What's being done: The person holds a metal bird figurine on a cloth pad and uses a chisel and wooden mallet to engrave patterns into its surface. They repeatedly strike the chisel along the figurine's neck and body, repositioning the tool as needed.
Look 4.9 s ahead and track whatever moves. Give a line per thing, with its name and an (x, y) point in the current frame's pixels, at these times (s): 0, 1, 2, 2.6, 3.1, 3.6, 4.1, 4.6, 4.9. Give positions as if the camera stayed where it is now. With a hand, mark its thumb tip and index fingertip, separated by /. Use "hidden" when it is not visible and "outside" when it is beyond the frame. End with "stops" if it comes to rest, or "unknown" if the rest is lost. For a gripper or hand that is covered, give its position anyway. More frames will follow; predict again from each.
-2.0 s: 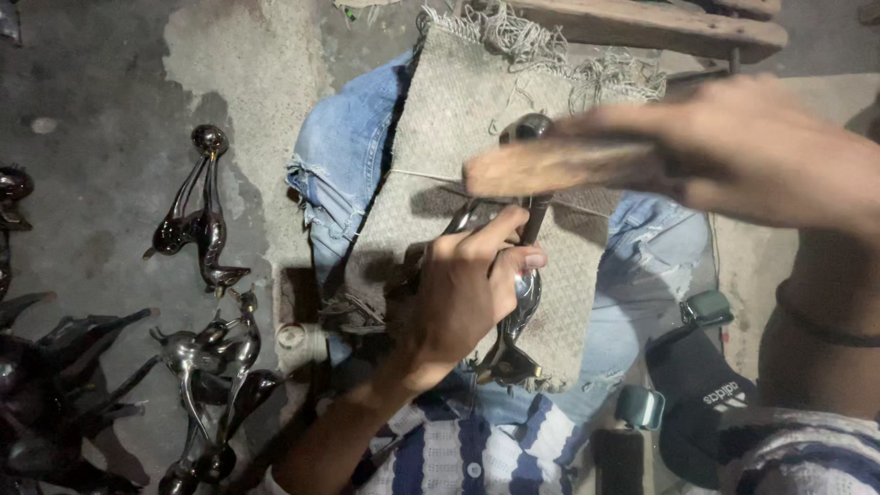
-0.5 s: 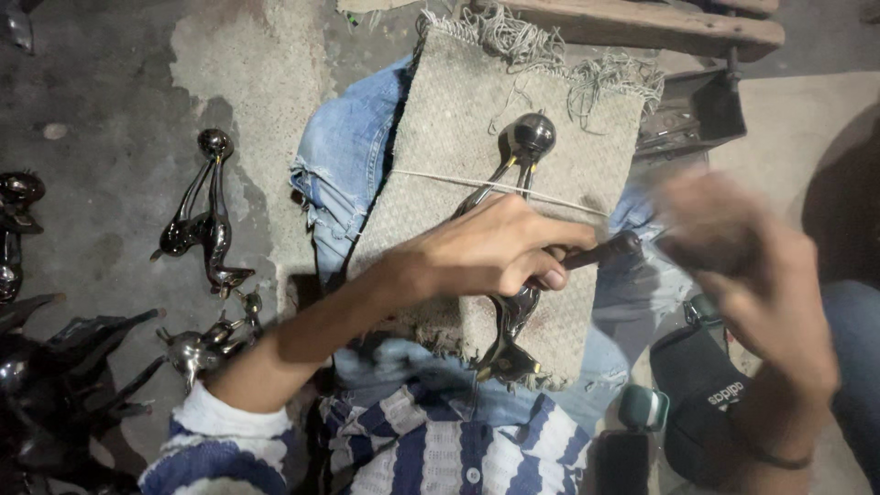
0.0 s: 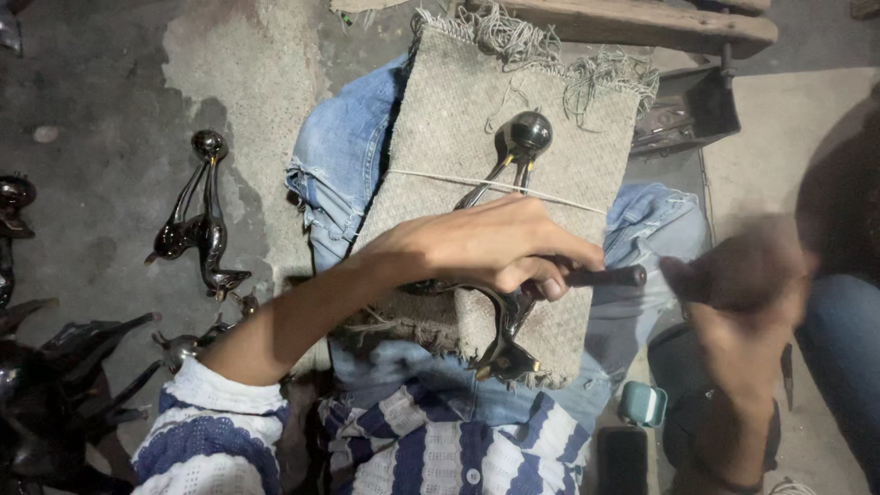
wooden mallet stick: (736, 268) (741, 315) (681, 281) (791, 260) (668, 223) (678, 230) (714, 213) (659, 162) (733, 80)
red-tipped metal chisel: (594, 278) (598, 238) (596, 281) (596, 261) (585, 250) (565, 236) (570, 245) (545, 240) (532, 234)
left hand: (555, 271)/(602, 260) (564, 254)/(616, 228) (564, 275)/(596, 291) (557, 256)/(607, 247) (551, 256)/(595, 245) (527, 243)/(570, 216) (519, 248)/(563, 242) (515, 250)/(538, 226) (513, 250)/(528, 230)
right hand: (676, 293)/(704, 260) (655, 280)/(701, 262) (678, 282)/(692, 252) (707, 251)/(772, 221) (665, 251)/(667, 194) (624, 246)/(645, 233) (670, 221)/(693, 203) (688, 178)/(687, 133) (659, 160)/(674, 104)

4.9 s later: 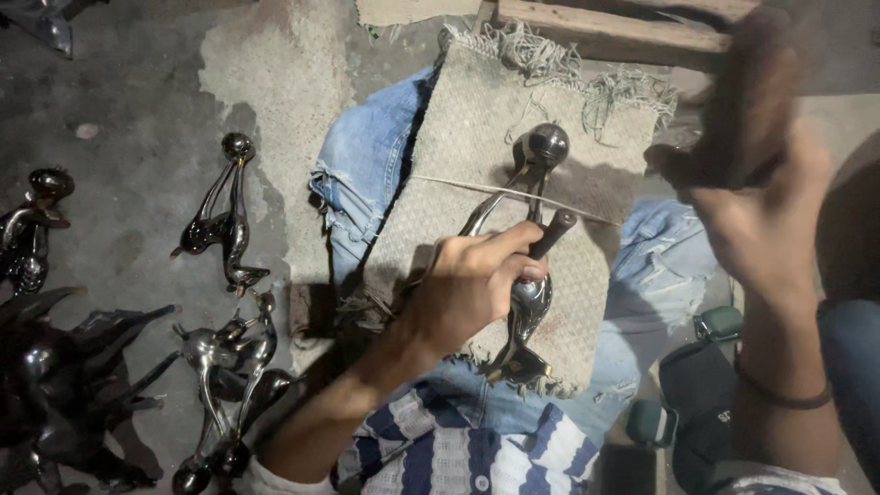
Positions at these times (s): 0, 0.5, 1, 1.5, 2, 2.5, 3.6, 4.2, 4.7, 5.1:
wooden mallet stick: (745, 99) (575, 194) (620, 168) (769, 152) (723, 235) (691, 301) (657, 363) (703, 282) (756, 250) (750, 258)
red-tipped metal chisel: (547, 239) (525, 246) (549, 240) (559, 238) (578, 256) (589, 297) (584, 334) (596, 233) (601, 248) (598, 253)
left hand: (527, 255)/(543, 235) (512, 263)/(518, 251) (537, 269)/(542, 240) (534, 260)/(553, 228) (525, 264)/(582, 249) (555, 300)/(590, 300) (531, 306)/(584, 323) (567, 259)/(603, 242) (575, 262)/(621, 249) (572, 262)/(620, 253)
right hand: (672, 173)/(688, 119) (644, 187)/(599, 155) (624, 198)/(632, 139) (679, 177)/(696, 165) (698, 248)/(716, 241) (690, 307)/(720, 270) (638, 323)/(679, 319) (644, 280)/(657, 272) (685, 245)/(706, 232) (679, 247)/(726, 219)

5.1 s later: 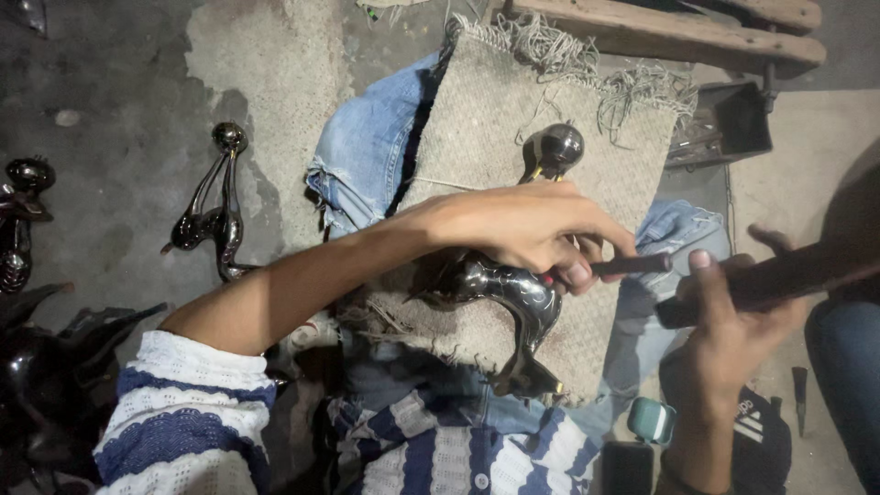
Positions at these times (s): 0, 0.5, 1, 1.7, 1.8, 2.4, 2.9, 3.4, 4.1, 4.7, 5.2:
wooden mallet stick: (777, 279) (788, 243) (674, 234) (747, 230) (776, 192) (591, 141) (599, 76) (606, 132) (639, 156) (646, 170) (719, 98)
red-tipped metal chisel: (615, 268) (608, 241) (596, 230) (536, 211) (532, 210) (533, 209) (537, 205) (544, 211) (560, 220) stops
left hand: (586, 277)/(637, 269) (587, 260)/(625, 236) (581, 254)/(607, 235) (553, 248)/(540, 211) (556, 242)/(535, 195) (547, 246)/(524, 185) (555, 240)/(546, 191) (555, 245)/(547, 191) (554, 248)/(561, 199) (564, 251)/(579, 214) (560, 249)/(571, 219)
right hand: (700, 263)/(752, 236) (683, 260)/(734, 240) (658, 282)/(667, 231) (681, 232)/(710, 227) (698, 211)/(728, 201) (662, 172)/(616, 103) (633, 136)/(618, 47) (665, 179)/(621, 107) (684, 199)/(666, 139) (676, 208)/(659, 128) (716, 179)/(730, 88)

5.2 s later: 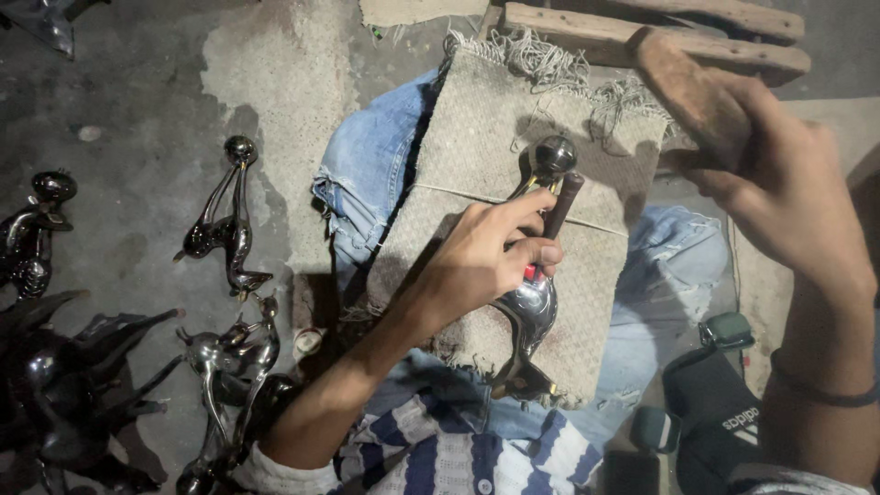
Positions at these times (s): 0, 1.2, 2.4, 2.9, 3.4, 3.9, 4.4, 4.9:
wooden mallet stick: (698, 103) (728, 160) (744, 89) (731, 101) (680, 180) (767, 288) (722, 285) (732, 281)
red-tipped metal chisel: (555, 220) (576, 235) (560, 223) (566, 230) (573, 239) (454, 241) (446, 280) (401, 306)
left hand: (549, 247)/(561, 219) (548, 255)/(576, 213) (554, 261)/(558, 229) (552, 258)/(567, 220) (546, 260)/(573, 217) (477, 256)/(478, 252) (467, 296)/(463, 284) (431, 322)/(427, 301)
right hand: (700, 180)/(708, 94) (688, 208)/(719, 126) (694, 172)/(715, 106) (681, 182)/(723, 103) (685, 237)/(695, 142) (692, 263)/(730, 245) (606, 273)/(639, 261) (612, 277)/(644, 265)

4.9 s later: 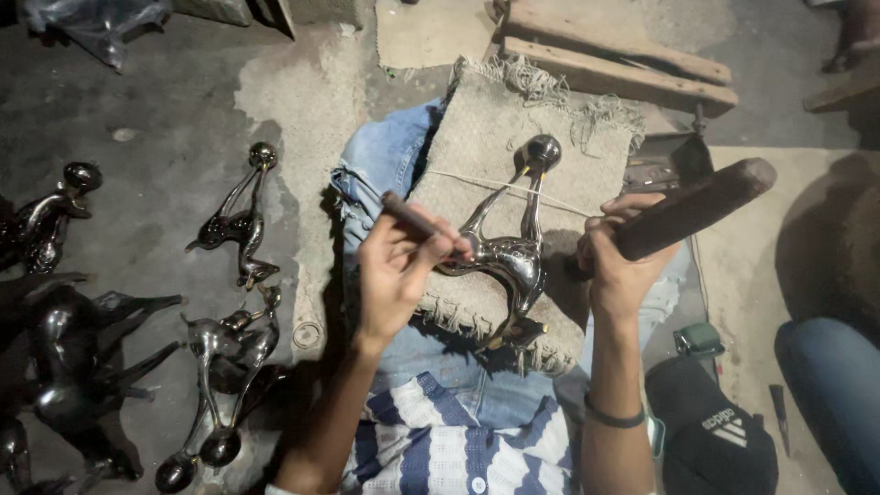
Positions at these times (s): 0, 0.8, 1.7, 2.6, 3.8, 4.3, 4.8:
wooden mallet stick: (683, 214) (683, 226) (608, 243) (665, 118) (655, 216) (614, 212) (599, 120)
red-tipped metal chisel: (424, 224) (424, 282) (430, 292) (452, 171) (547, 227) (540, 216) (513, 184)
left hand: (448, 235)/(444, 224) (429, 303)/(429, 268) (437, 316)/(430, 281) (452, 189)/(460, 183) (514, 232)/(553, 213) (512, 219)/(553, 201) (492, 186)/(511, 159)
right hand: (592, 222)/(617, 209) (595, 220)/(618, 214) (595, 285)/(599, 239) (626, 125)/(662, 96) (596, 241)/(628, 218) (602, 238)/(625, 203) (572, 180)/(580, 121)

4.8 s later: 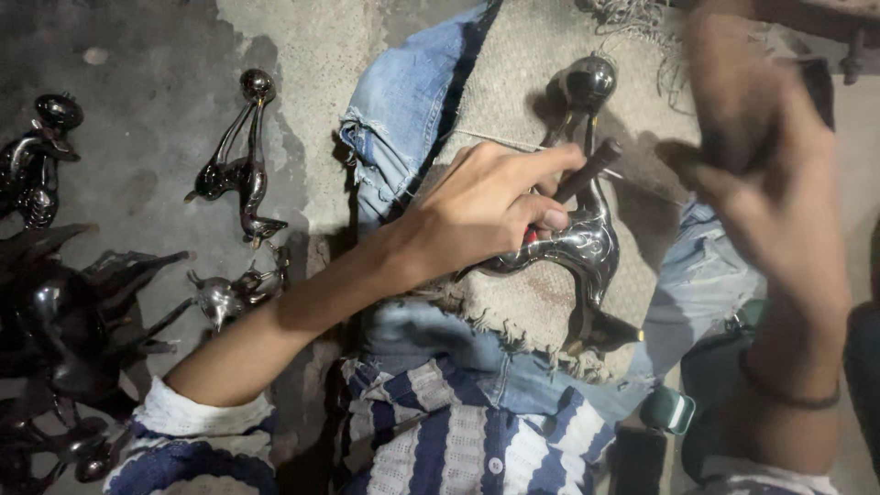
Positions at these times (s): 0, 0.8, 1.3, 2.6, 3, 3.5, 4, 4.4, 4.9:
wooden mallet stick: (729, 89) (663, 103) (665, 126) (710, 202) (709, 278) (781, 263) (764, 274) (766, 313) (702, 291)
red-tipped metal chisel: (576, 183) (551, 183) (519, 199) (595, 200) (605, 235) (604, 218) (600, 251) (599, 254) (599, 243)
left hand: (545, 182)/(578, 145) (522, 210)/(555, 166) (537, 230)/(514, 183) (566, 232)/(595, 186) (574, 244)/(627, 225) (569, 247)/(626, 201) (562, 259)/(625, 242) (564, 267)/(625, 244) (562, 242)/(626, 226)
right hand: (663, 177)/(695, 89) (646, 158)/(659, 98) (663, 195)/(663, 87) (712, 257)/(747, 160) (685, 320)/(720, 240) (693, 273)/(729, 268) (688, 288)/(721, 274) (674, 329)/(717, 281) (663, 323)/(734, 265)

